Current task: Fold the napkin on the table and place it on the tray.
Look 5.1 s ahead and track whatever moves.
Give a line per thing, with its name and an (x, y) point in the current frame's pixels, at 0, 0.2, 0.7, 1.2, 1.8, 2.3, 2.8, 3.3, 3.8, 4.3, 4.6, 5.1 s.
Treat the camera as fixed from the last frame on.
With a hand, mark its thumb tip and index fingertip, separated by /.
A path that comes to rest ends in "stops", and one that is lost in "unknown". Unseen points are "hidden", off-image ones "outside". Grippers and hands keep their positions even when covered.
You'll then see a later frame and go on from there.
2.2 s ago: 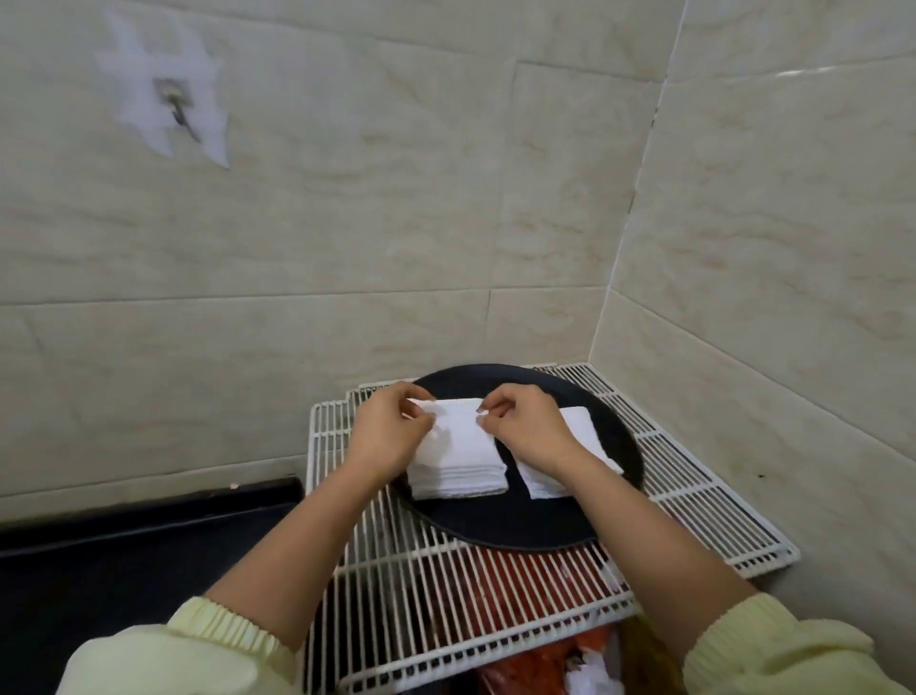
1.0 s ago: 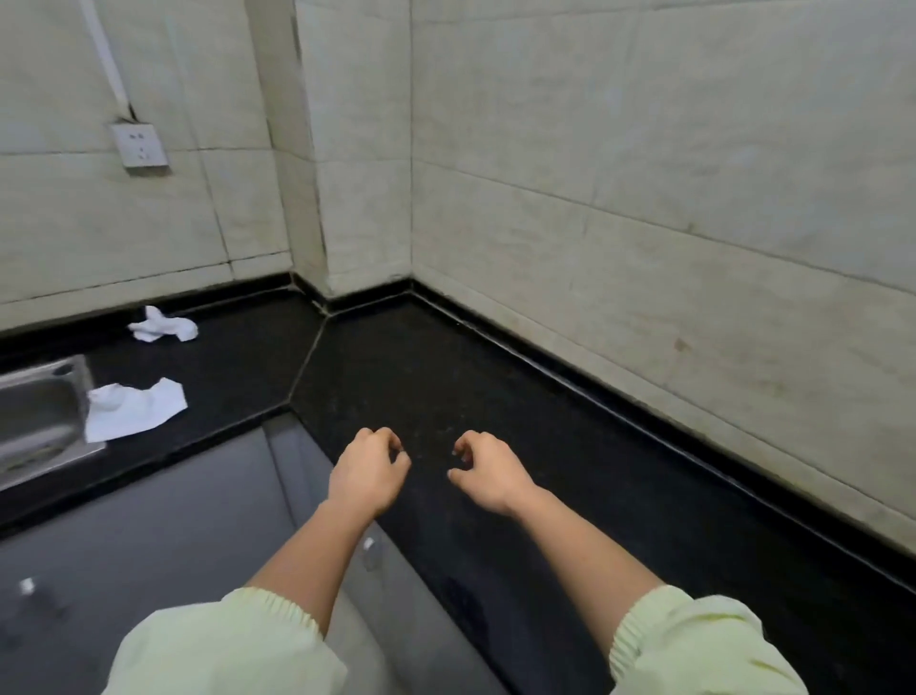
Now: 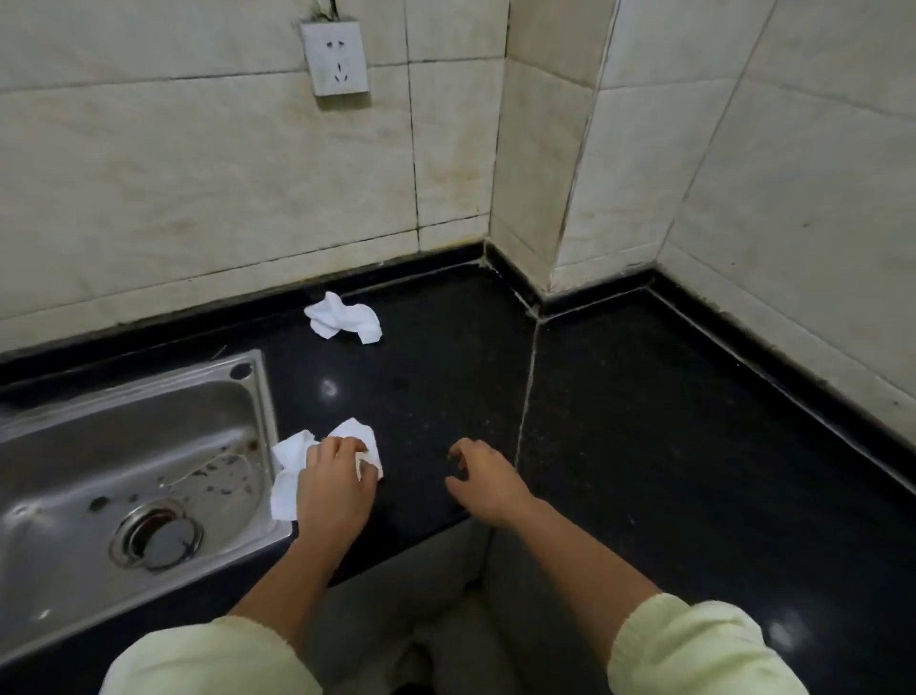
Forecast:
white cloth napkin: (323, 461) (329, 452) (318, 451) (385, 355) (526, 360) (560, 335) (580, 294) (557, 384) (564, 368) stops
left hand: (363, 461)/(361, 452) (320, 449)/(314, 434) (308, 421)/(309, 433) (380, 340)/(377, 366) (518, 411)/(517, 442) (530, 349)/(527, 357) (531, 323)/(533, 319) (501, 419)/(503, 420) (510, 384)/(505, 391) (513, 361)/(509, 368) (509, 365)/(502, 369) (509, 385)/(494, 397)
right hand: (446, 474)/(450, 451) (395, 458)/(402, 438) (357, 448)/(358, 438) (442, 383)/(444, 382) (570, 383)/(563, 382) (619, 358)/(630, 353) (639, 350)/(635, 343) (605, 454)/(601, 460) (618, 425)/(615, 430) (625, 411)/(623, 415) (622, 410)/(623, 418) (616, 422)/(620, 446)

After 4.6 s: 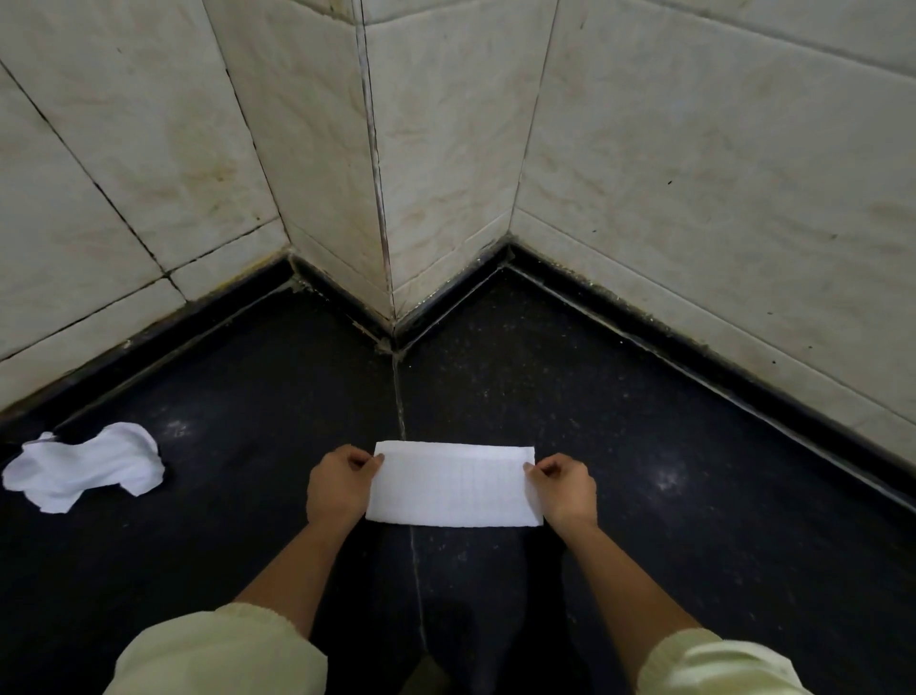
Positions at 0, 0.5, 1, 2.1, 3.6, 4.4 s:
white cloth napkin: (454, 484) (454, 485) (459, 497) (423, 528) (417, 532) (477, 598)
left hand: (377, 453)/(369, 457) (385, 493)/(370, 515) (392, 522)/(370, 512) (382, 550)/(377, 548) (392, 558)/(388, 555) (448, 596)/(454, 577)
right hand: (531, 462)/(534, 472) (531, 496)/(543, 523) (535, 520)/(551, 518) (444, 528)/(447, 517) (449, 531)/(457, 530) (513, 608)/(513, 592)

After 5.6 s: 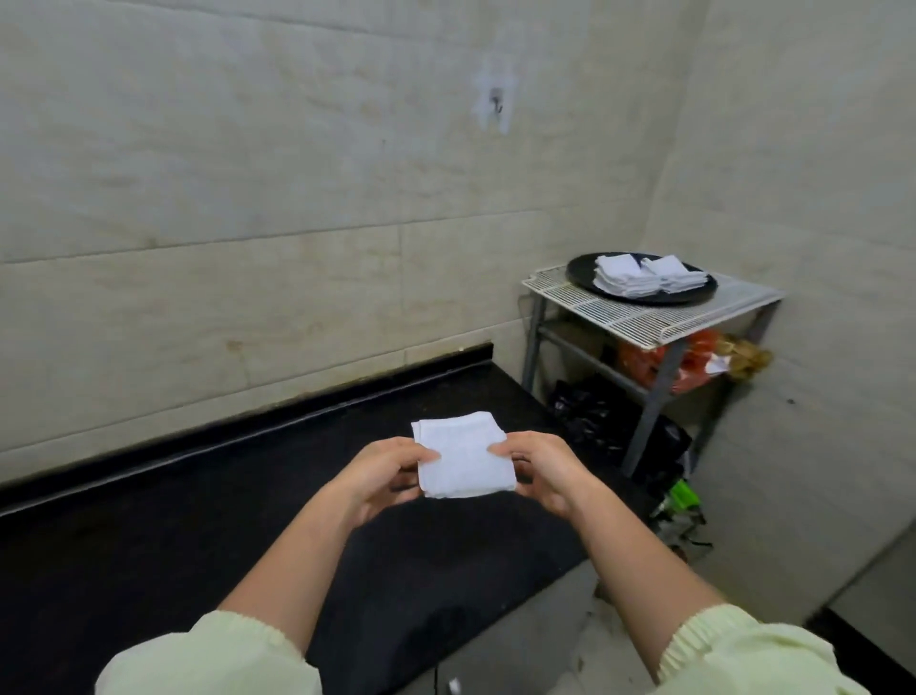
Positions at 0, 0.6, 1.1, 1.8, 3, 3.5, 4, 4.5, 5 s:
white cloth napkin: (462, 456) (647, 309) (698, 258) (710, 229) (700, 248) (711, 246) hidden hidden hidden
left hand: (437, 457)/(437, 449) (618, 316)/(617, 309) (675, 265)/(670, 259) (683, 238)/(676, 237) (668, 262)/(653, 254) (583, 278)/(573, 272) (388, 450)/(367, 442) outside outside
right hand: (492, 453)/(489, 443) (663, 321)/(667, 316) (703, 265)/(699, 263) (706, 241)/(701, 240) (693, 254)/(695, 249) (607, 274)/(600, 268) (430, 415)/(414, 394) (66, 637)/(37, 609) outside

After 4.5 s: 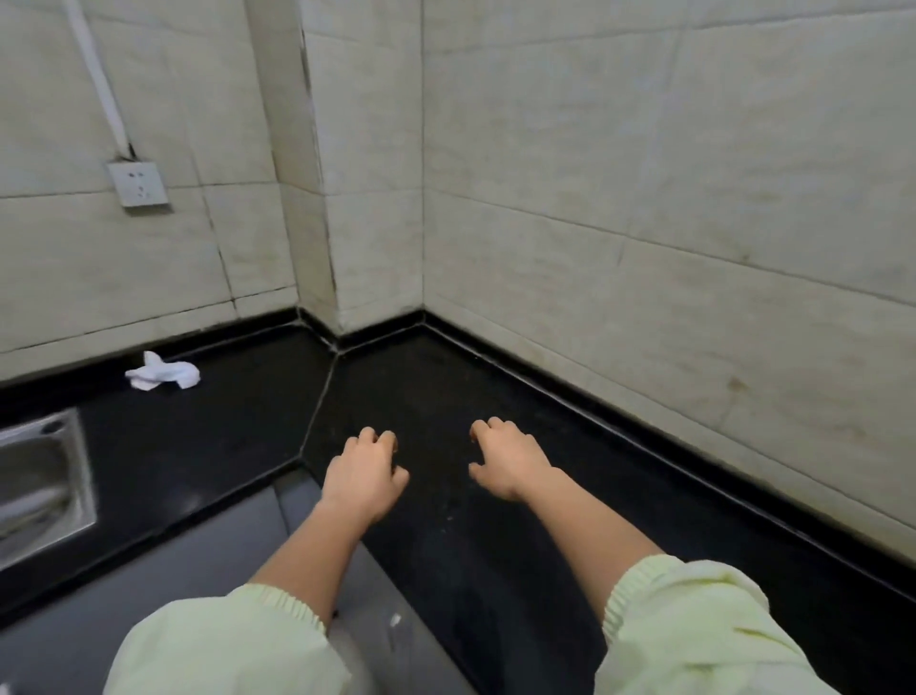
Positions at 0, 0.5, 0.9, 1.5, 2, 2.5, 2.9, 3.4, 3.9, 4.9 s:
white cloth napkin: (162, 373) (162, 373) (162, 373) (168, 367) (168, 367) (222, 332) (311, 332) (368, 325) (364, 407) (378, 421)
left hand: (403, 459)/(393, 442) (270, 393)/(263, 387) (196, 377)/(190, 373) (146, 356)/(141, 343) (149, 349)/(154, 356) (193, 314)/(196, 324) (274, 301)/(274, 309) (325, 317)/(327, 314) (315, 402)/(317, 405) (345, 387)/(347, 390)
right hand: (470, 461)/(475, 434) (316, 395)/(315, 374) (237, 371)/(239, 357) (180, 356)/(188, 358) (173, 364)/(175, 363) (238, 317)/(242, 306) (330, 309)/(338, 305) (403, 319)/(405, 323) (396, 422)/(394, 421) (422, 403)/(420, 415)

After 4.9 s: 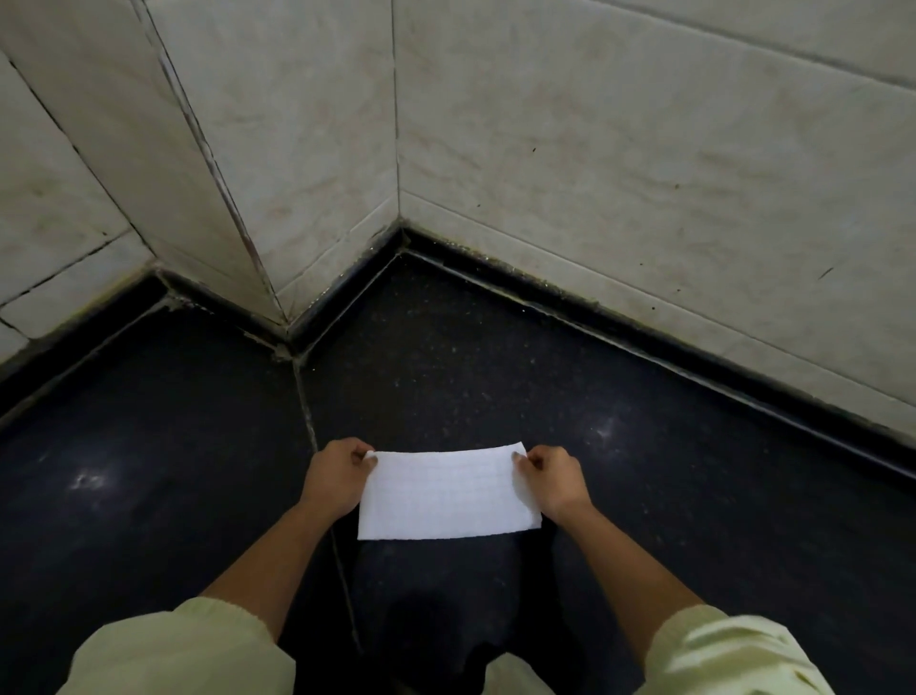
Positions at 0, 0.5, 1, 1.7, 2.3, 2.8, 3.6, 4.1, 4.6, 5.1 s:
white cloth napkin: (448, 493) (443, 495) (445, 505) (441, 511) (383, 506) (379, 500) (392, 515) (435, 549) (773, 649) outside
left hand: (370, 453)/(371, 451) (395, 493)/(377, 486) (390, 523)/(368, 509) (387, 526)/(368, 509) (367, 505)/(370, 507) (356, 490)/(364, 505) (374, 508)/(361, 511) (410, 540)/(414, 520) (672, 570)/(678, 538) outside
right hand: (520, 453)/(526, 478) (515, 482)/(522, 492) (519, 506)/(546, 500) (518, 494)/(522, 492) (397, 487)/(398, 483) (374, 501)/(376, 505) (432, 496)/(438, 498) (469, 516)/(460, 503) (757, 613)/(750, 591) outside

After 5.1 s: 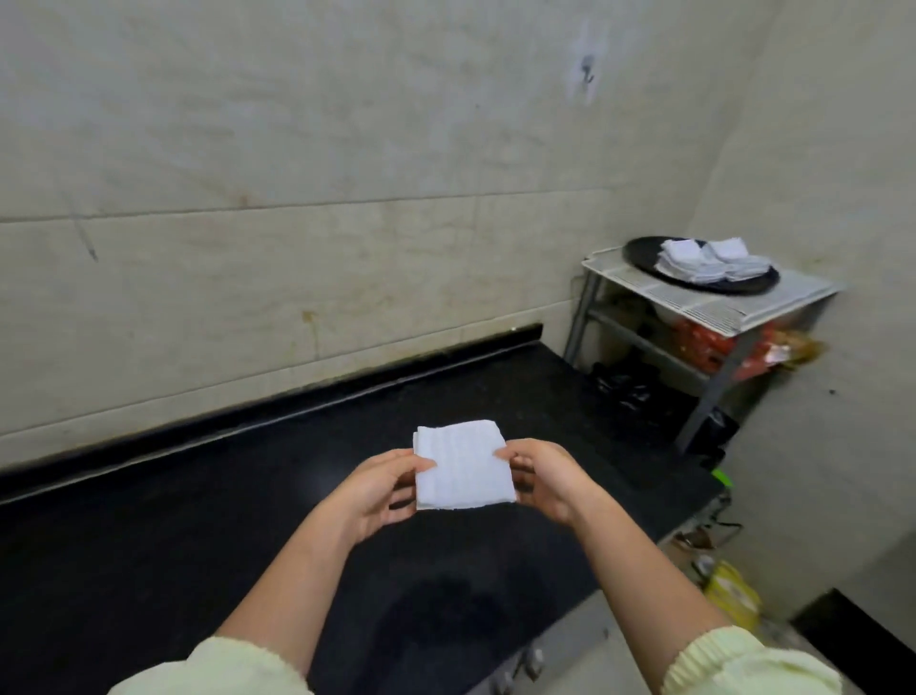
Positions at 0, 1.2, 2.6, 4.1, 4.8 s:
white cloth napkin: (464, 464) (751, 262) (745, 245) hidden hidden
left hand: (434, 466)/(437, 455) (737, 254)/(732, 253) (737, 246)/(726, 240) (508, 575)/(478, 591) unknown
right hand: (496, 456)/(490, 452) (771, 260)/(766, 257) (755, 250)/(757, 248) (528, 502)/(497, 483) unknown

